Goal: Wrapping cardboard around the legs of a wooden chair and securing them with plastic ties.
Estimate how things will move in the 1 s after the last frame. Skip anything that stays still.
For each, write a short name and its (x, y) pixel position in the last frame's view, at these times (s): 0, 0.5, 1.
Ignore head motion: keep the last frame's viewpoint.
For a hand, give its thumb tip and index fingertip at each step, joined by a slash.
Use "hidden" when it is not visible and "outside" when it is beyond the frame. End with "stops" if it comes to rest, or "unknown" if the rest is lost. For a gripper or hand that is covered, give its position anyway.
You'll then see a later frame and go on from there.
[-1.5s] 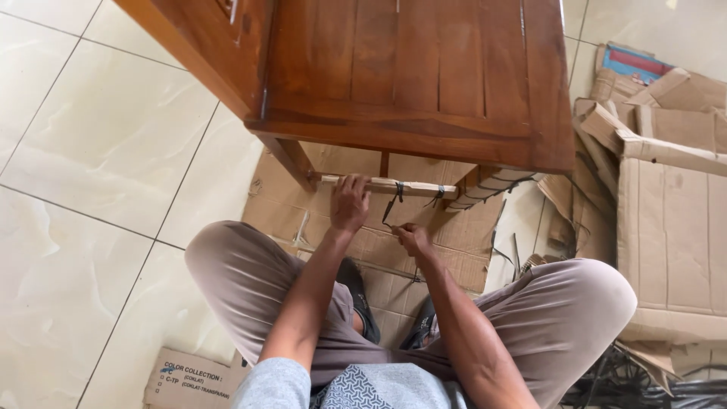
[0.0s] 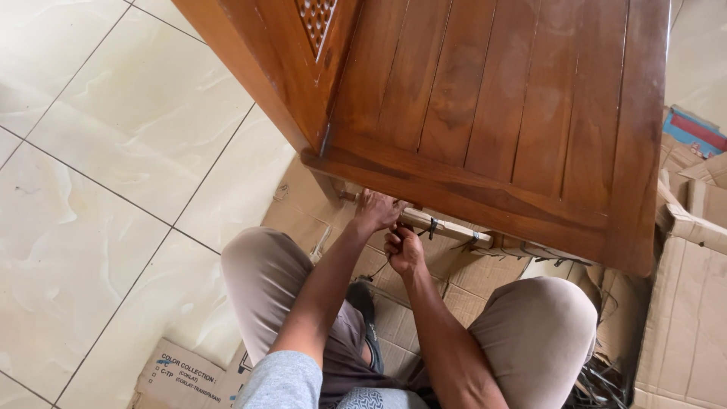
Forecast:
black plastic tie: (386, 259) (390, 259) (409, 213)
right hand: (396, 226)/(397, 222) (395, 232)/(395, 226) (411, 214)/(402, 227)

